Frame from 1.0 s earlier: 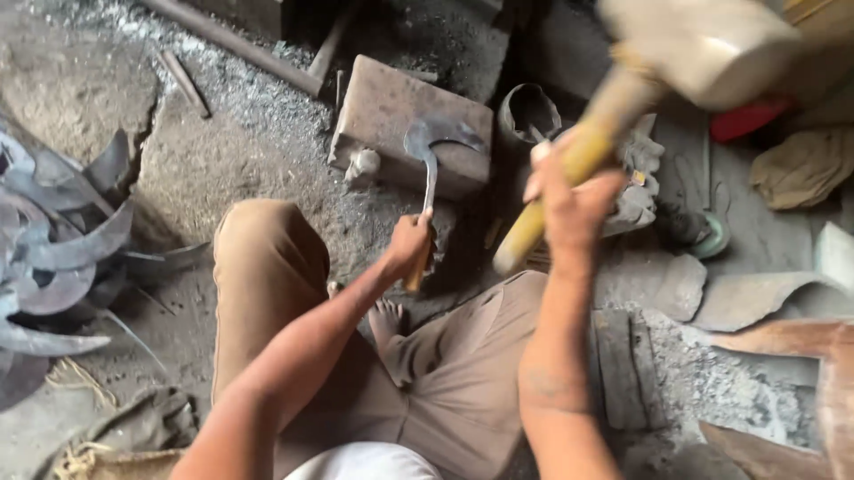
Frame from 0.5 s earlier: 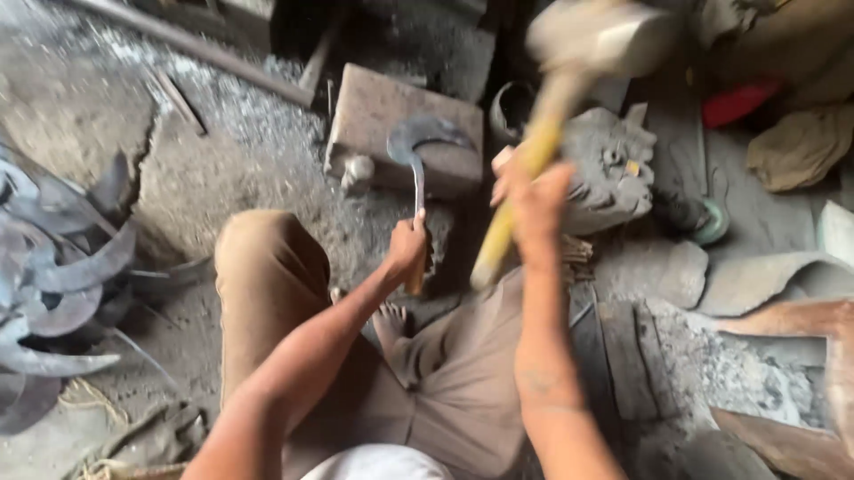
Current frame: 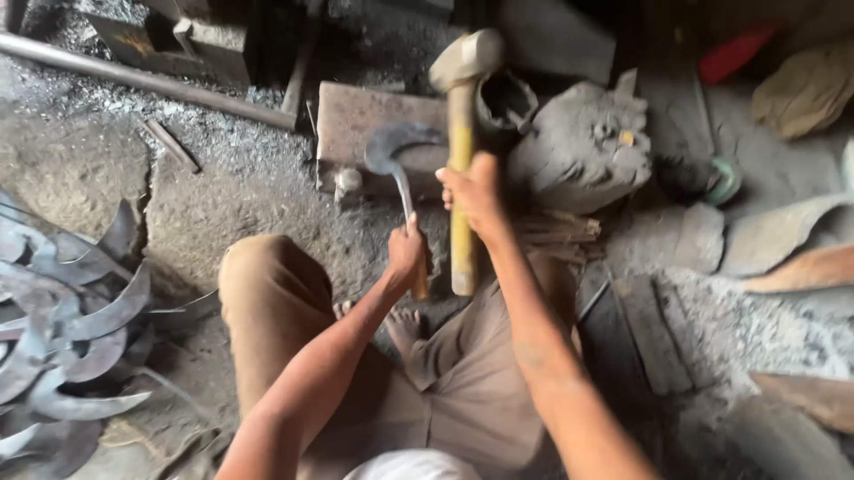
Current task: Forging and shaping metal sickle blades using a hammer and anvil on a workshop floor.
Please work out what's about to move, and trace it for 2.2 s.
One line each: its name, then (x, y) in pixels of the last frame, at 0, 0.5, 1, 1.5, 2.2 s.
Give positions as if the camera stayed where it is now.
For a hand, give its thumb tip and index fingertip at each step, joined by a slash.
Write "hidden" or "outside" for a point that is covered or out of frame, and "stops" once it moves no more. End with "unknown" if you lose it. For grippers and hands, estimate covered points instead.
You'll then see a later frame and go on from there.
hammer with yellow handle: (462, 120) (452, 134) (444, 145) (466, 117) (460, 128)
sickle with wooden handle: (398, 173) (400, 160) (396, 169) (393, 164) (382, 160)
right hand: (442, 168)/(458, 167) (448, 170)/(465, 160) (449, 156)/(469, 149) (460, 143)/(479, 139) (450, 156)/(465, 155)

